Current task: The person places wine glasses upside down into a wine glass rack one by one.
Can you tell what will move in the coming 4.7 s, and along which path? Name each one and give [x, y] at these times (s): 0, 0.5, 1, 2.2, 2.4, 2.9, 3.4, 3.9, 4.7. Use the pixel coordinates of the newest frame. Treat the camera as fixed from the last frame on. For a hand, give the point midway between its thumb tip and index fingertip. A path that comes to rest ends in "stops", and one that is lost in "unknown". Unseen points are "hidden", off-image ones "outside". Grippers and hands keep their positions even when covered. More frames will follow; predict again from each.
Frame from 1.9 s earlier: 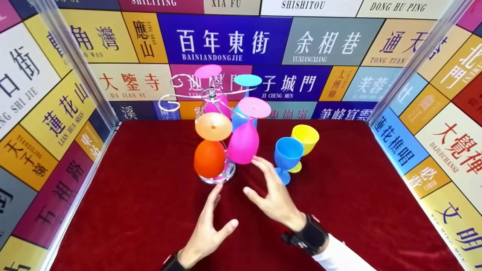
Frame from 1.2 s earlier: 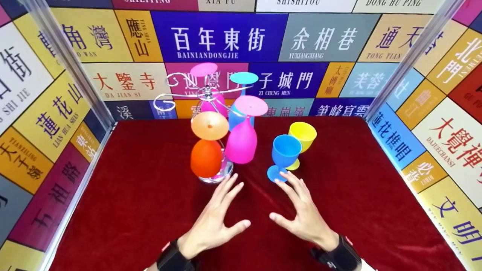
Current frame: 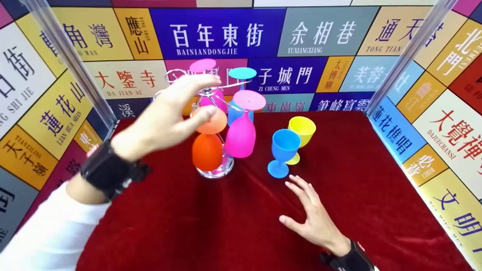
left hand: [222, 92] [214, 71] [207, 74] [206, 68] [207, 67] [209, 69] [211, 63] [205, 63] [211, 70]

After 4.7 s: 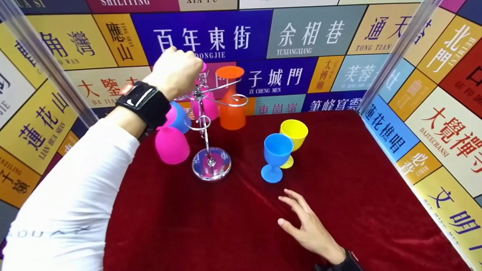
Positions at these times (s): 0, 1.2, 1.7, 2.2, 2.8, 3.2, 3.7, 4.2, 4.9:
left hand: [196, 77] [238, 133] [245, 199] [247, 217] [253, 219] [254, 221] [259, 227] unknown
right hand: [284, 205] [280, 206] [278, 209] [276, 211] [293, 183] [308, 144] [314, 121] [308, 123] [304, 127]

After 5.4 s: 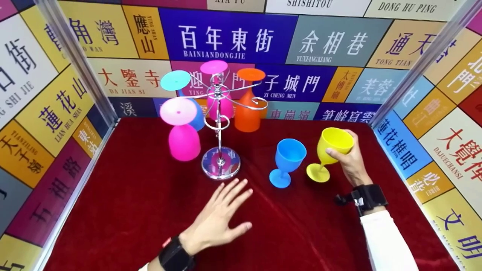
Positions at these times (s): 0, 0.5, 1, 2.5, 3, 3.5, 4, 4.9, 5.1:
yellow plastic wine glass: [331, 151] [335, 159] [309, 177] [272, 188] [264, 184] [264, 179] [269, 197] [274, 202] [273, 199]
left hand: [256, 204] [255, 190] [253, 180] [261, 201] [248, 193] [236, 180] [236, 180] [248, 173] [250, 170]
right hand: [338, 137] [343, 145] [317, 161] [280, 176] [293, 174] [309, 170] [306, 173] [281, 189] [275, 192]

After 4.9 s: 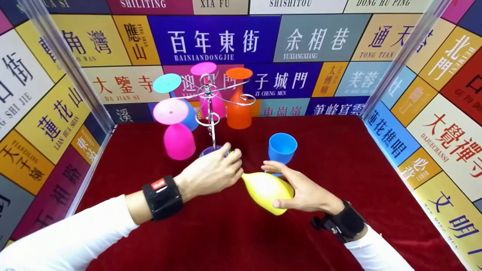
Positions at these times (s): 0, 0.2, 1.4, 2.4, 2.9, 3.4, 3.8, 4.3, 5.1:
yellow plastic wine glass: [264, 188] [262, 186] [261, 186] [261, 163] [259, 153] [251, 140] [238, 137] [226, 130] [211, 133]
left hand: [240, 166] [242, 163] [249, 166] [244, 184] [242, 192] [242, 201] [239, 204] [239, 204] [237, 200]
right hand: [272, 179] [267, 183] [260, 187] [260, 165] [259, 153] [252, 139] [241, 135] [228, 129] [214, 132]

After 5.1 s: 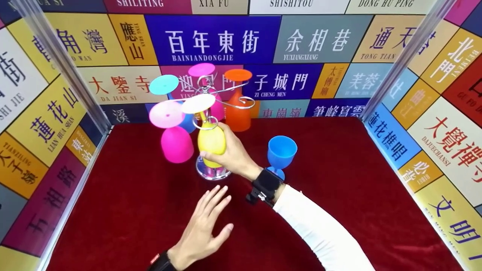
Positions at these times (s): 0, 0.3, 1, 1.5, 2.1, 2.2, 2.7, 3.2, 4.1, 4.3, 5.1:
yellow plastic wine glass: [209, 136] [208, 138] [207, 149] [213, 150] [216, 147] [215, 148] [209, 150] stops
left hand: [236, 206] [235, 206] [235, 209] [235, 210] [238, 212] [239, 211] [243, 211] [253, 197] [260, 173] stops
right hand: [212, 135] [210, 138] [208, 149] [214, 149] [219, 147] [220, 146] [230, 150] [255, 156] [292, 158] [297, 155] [287, 145]

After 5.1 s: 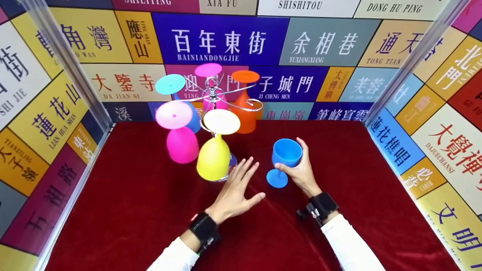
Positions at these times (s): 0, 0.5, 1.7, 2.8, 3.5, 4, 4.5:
blue plastic wine glass: [285, 160] [289, 160] [288, 166] [283, 172] [285, 179] [290, 191] [286, 194]
left hand: [265, 176] [270, 176] [276, 176] [273, 185] [268, 189] [265, 190] [258, 188]
right hand: [292, 148] [292, 149] [295, 155] [290, 160] [318, 157] [320, 153] [315, 161]

